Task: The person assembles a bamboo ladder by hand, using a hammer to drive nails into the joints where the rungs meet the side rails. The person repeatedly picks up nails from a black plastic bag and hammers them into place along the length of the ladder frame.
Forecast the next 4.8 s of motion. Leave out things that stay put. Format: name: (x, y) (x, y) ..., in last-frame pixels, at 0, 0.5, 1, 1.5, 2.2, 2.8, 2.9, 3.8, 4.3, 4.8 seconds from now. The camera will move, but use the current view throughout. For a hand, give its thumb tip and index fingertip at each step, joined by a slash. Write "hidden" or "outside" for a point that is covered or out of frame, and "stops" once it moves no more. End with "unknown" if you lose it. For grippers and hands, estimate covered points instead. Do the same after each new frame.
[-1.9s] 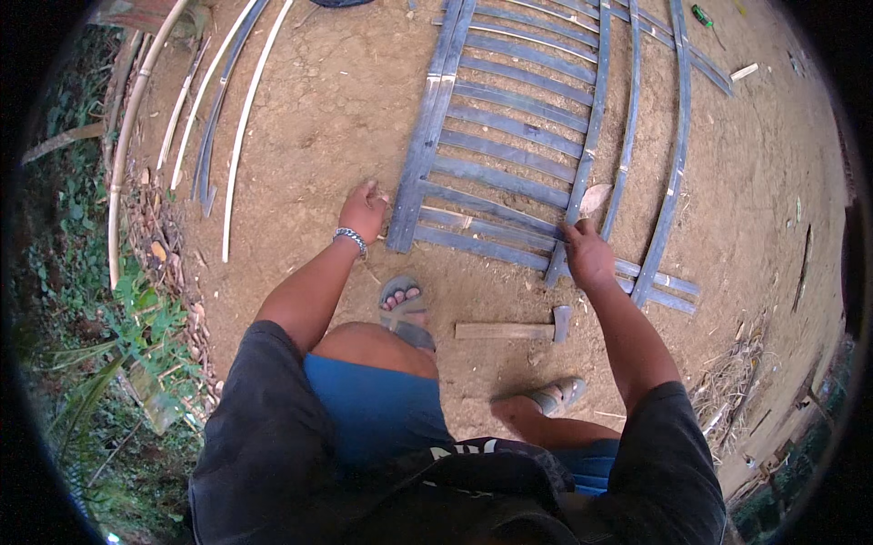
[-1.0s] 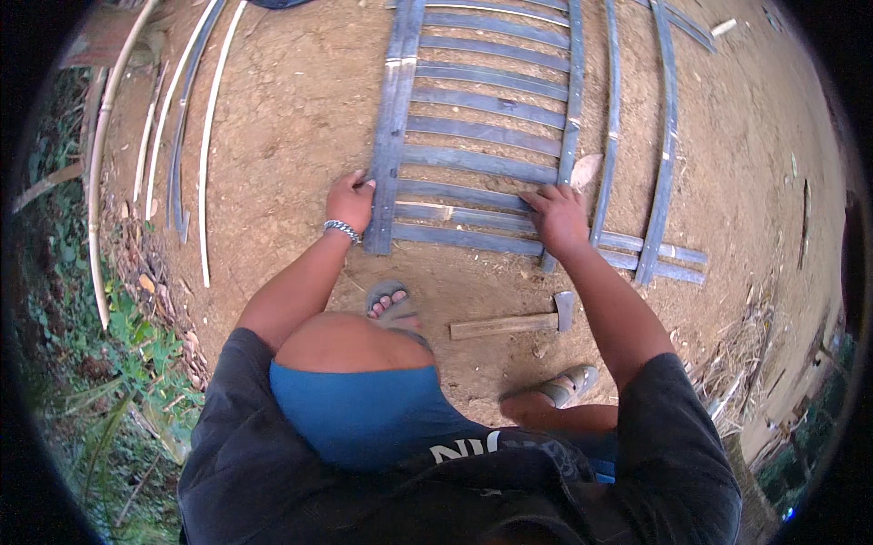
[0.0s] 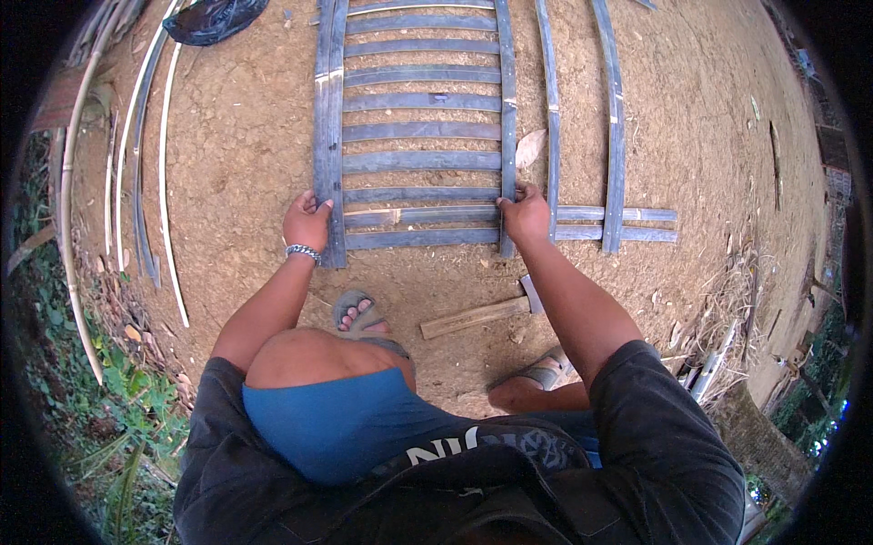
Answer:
black plastic bag: (216, 19) (216, 19) (216, 19) (216, 19) (216, 19) (216, 19) (209, 8) (221, 7) (193, 60) (231, 70)
left hand: (330, 203)/(312, 193) (331, 205)/(314, 192) (333, 206)/(314, 191) (331, 207)/(314, 192) (353, 212)/(336, 185) (210, 29)/(187, 31) (206, 13)/(183, 20) (217, 22)/(203, 20) (166, 83)/(154, 89) (240, 77)/(234, 75)
right hand: (500, 201)/(518, 188) (502, 201)/(518, 184) (503, 201)/(517, 182) (501, 202)/(518, 183) (459, 233)/(468, 190) (489, 249)/(496, 205) (491, 274)/(500, 231) (507, 297)/(525, 263) (508, 293)/(523, 261) (506, 303)/(521, 274)

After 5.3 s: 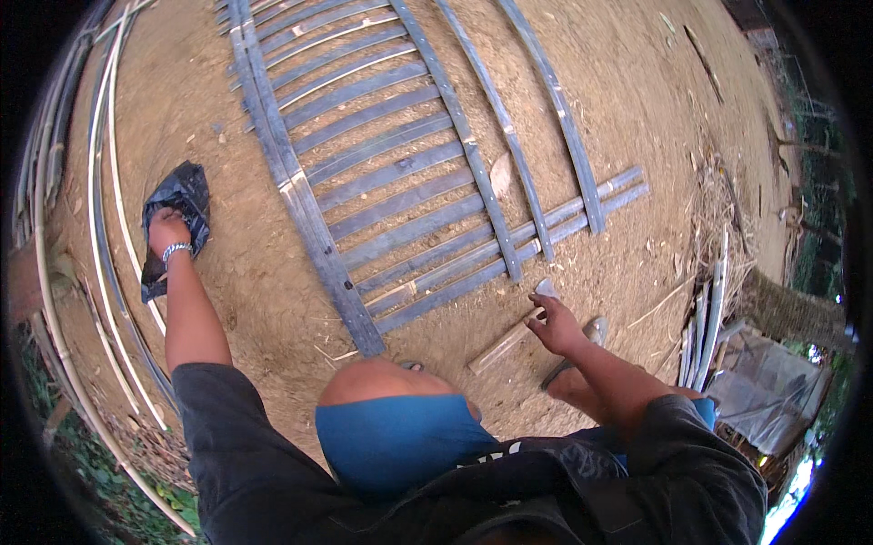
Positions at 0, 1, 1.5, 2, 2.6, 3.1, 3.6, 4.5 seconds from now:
left hand: (173, 211)/(167, 211) (438, 317)/(432, 298) (472, 280)/(464, 277) (333, 288)/(329, 290) (333, 287)/(329, 290) (329, 288)/(325, 291) (432, 256)/(425, 251) (474, 230)/(471, 226)
right hand: (528, 323)/(532, 297) (509, 326)/(522, 307) (511, 331)/(525, 309) (489, 224)/(503, 211) (489, 224)/(500, 213) (486, 226)/(497, 215) (490, 324)/(497, 296) (499, 336)/(507, 310)

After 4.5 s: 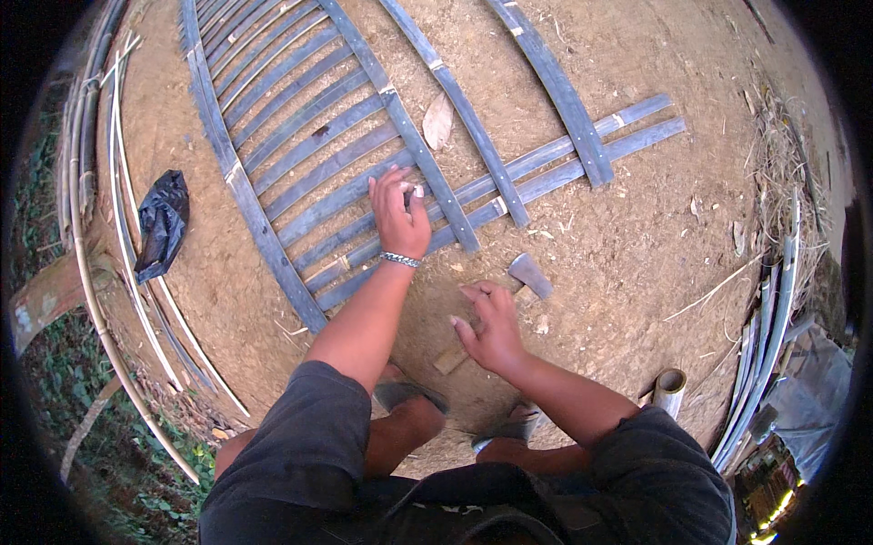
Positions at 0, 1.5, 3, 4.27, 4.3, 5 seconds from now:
hatchet with wooden handle: (507, 302) (505, 321) (496, 205) (488, 208) stops
left hand: (416, 191)/(411, 186) (441, 184)/(437, 181) stops
right hand: (456, 321)/(463, 288) (483, 335)/(504, 306) (491, 257)/(498, 214) (492, 256)/(497, 214) (493, 255)/(497, 214) (488, 254)/(490, 209)

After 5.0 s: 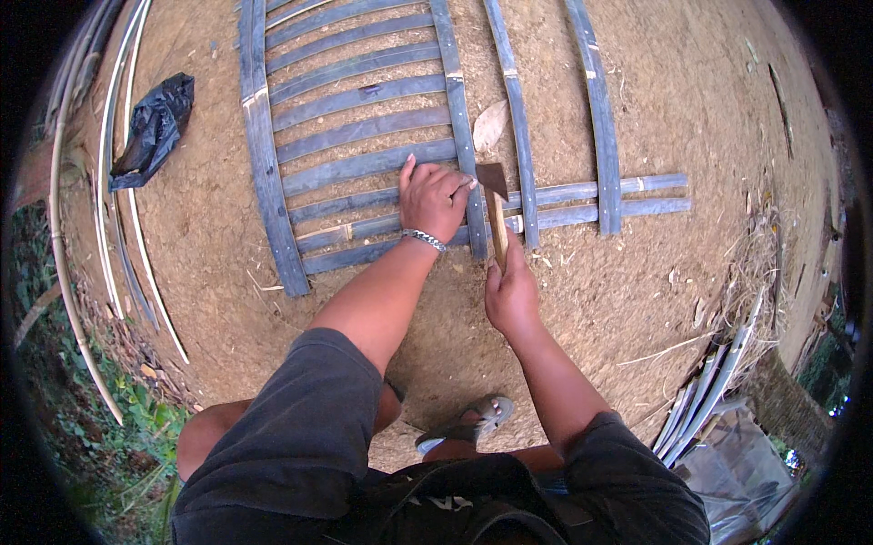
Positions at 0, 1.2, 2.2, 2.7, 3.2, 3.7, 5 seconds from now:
hatchet with wooden handle: (496, 215) (493, 219) (514, 193) (511, 191) (514, 190) (512, 187) (494, 213)
left hand: (468, 184)/(465, 182) (472, 183)/(466, 180) (436, 193)/(433, 179) (436, 192)/(435, 178) (439, 192)/(436, 178) (436, 193)/(424, 162) unknown
right hand: (494, 264)/(510, 224) (497, 266)/(513, 229) (472, 236)/(514, 205) (472, 236)/(514, 204) (474, 235)/(517, 205) (473, 234)/(515, 202) (498, 256)/(508, 225)

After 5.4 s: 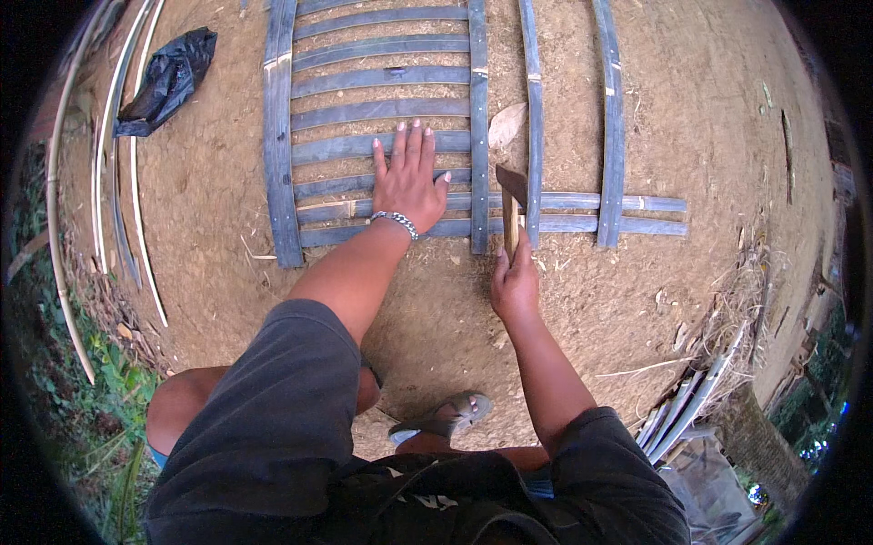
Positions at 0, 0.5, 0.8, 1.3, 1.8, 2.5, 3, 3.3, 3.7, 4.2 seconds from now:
hatchet with wooden handle: (510, 213) (530, 232) (526, 222) (504, 213) (539, 250) (518, 205) (505, 202) (509, 206) (515, 220) (471, 282)
right hand: (503, 255)/(518, 229) (502, 260)/(522, 232) (504, 261)/(520, 230) (497, 251)/(514, 224) (506, 261)/(526, 232) (507, 242)/(521, 227) (506, 245)/(519, 228) (499, 247)/(510, 230) (506, 265)/(521, 245) (493, 317)/(502, 288)

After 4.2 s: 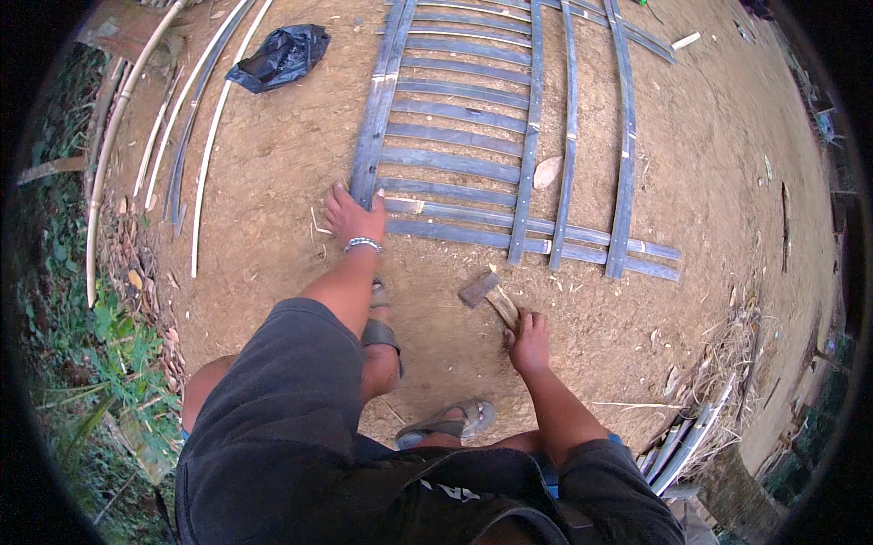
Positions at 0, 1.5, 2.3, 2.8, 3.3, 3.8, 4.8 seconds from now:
hatchet with wooden handle: (496, 300) (496, 298) (521, 338) (546, 508) outside outside hidden
left hand: (380, 195)/(339, 182) (376, 197)/(349, 176) (304, 249)/(300, 241) (166, 474)/(170, 477) (94, 369)/(107, 382) (42, 323)/(49, 333) (55, 180)/(60, 184)
right hand: (511, 333)/(522, 308) (510, 309)/(532, 285) (518, 390)/(525, 376) outside/(555, 540) outside unknown

